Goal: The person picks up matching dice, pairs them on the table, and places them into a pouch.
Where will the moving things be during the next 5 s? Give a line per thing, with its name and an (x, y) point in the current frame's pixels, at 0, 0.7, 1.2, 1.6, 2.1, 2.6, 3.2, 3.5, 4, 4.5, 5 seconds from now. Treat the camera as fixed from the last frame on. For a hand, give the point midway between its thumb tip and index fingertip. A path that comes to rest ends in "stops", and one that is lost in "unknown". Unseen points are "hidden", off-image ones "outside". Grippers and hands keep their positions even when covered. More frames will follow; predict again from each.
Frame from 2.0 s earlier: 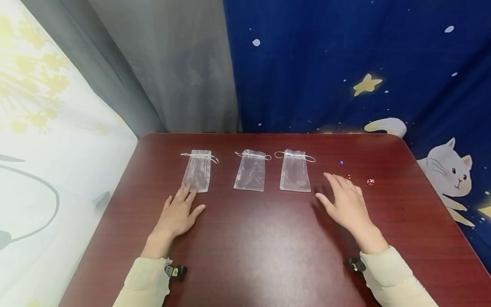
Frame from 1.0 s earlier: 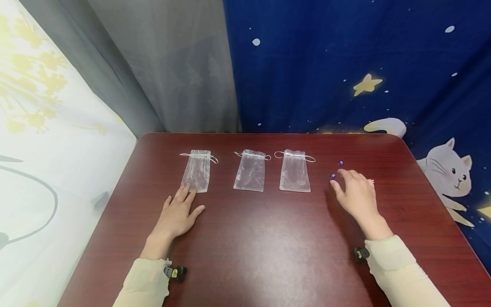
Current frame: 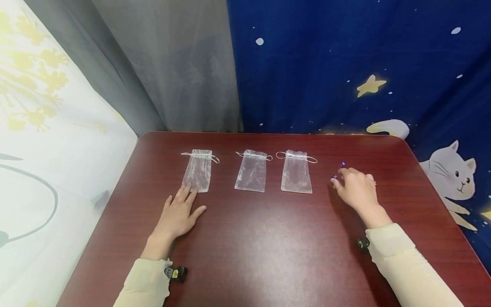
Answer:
blue die: (335, 177) (335, 177) (335, 177) (335, 176) (335, 177) (335, 175) (330, 174) (327, 174) (323, 174) (317, 176) (308, 176)
right hand: (332, 177) (332, 179) (331, 180) (330, 180) (332, 180) (331, 178) (324, 176) (321, 177) (317, 177) (311, 178) (303, 179)

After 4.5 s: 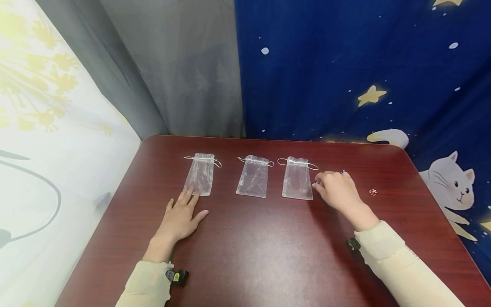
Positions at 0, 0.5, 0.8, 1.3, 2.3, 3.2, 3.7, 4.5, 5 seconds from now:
blue die: (318, 182) (310, 182) (305, 182) (296, 185) (277, 189) (258, 199) (247, 205) (238, 216) (238, 217)
right hand: (312, 183) (304, 185) (299, 186) (289, 188) (270, 192) (252, 204) (242, 209) (233, 220) (234, 216)

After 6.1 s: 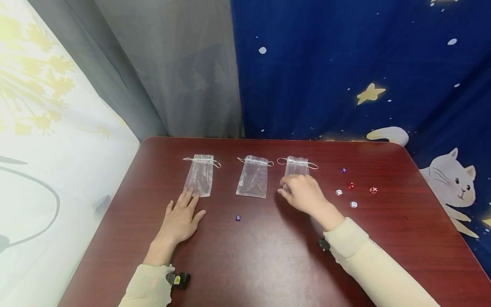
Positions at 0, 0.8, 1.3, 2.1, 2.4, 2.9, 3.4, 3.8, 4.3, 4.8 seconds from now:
right hand: (276, 189) (298, 185) (310, 180) (324, 173) (327, 170) (333, 169) (338, 169) stops

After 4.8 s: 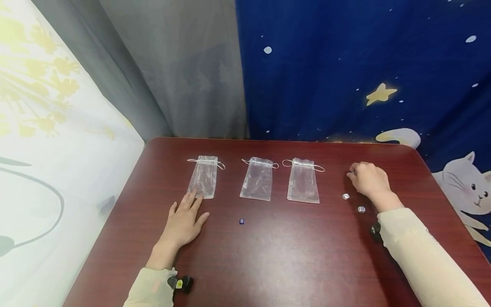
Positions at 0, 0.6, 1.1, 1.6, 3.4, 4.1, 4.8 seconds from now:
blue die: (353, 172) (346, 170) (341, 173) (332, 175) (300, 192) (288, 199) (280, 205)
right hand: (347, 173) (339, 172) (333, 174) (325, 177) (292, 195) (281, 202) (272, 207)

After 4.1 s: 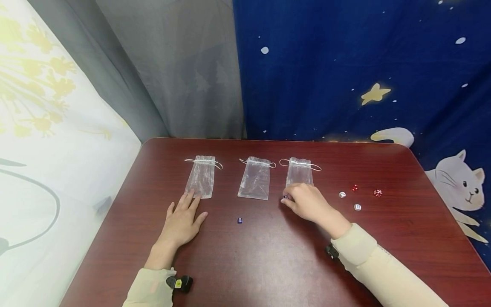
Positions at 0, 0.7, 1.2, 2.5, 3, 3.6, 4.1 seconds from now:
blue die: (286, 197) (278, 203) (270, 208) (264, 216) hidden hidden hidden
right hand: (279, 200) (270, 206) (263, 212) (258, 221) (258, 214) (249, 208) (244, 214)

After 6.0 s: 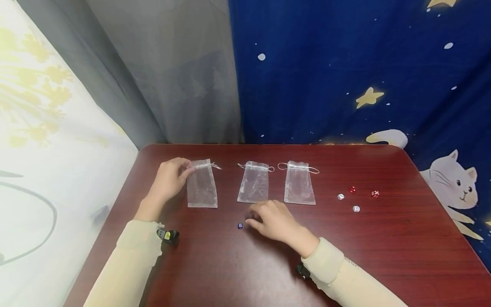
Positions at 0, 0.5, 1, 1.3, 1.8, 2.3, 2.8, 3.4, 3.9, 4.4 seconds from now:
sheer white drawstring pouch: (202, 183) (201, 184) (210, 187) (217, 188) (228, 191) (233, 188) (229, 188) (233, 185) (230, 192) (227, 189)
left hand: (187, 168) (183, 171) (192, 174) (198, 176) (211, 179) (217, 182) (215, 182) (213, 181) (216, 183) (217, 184)
right hand: (243, 219) (242, 220) (239, 207) (235, 187) (229, 171) (238, 180) (244, 181) (245, 194) (235, 179) (233, 184)

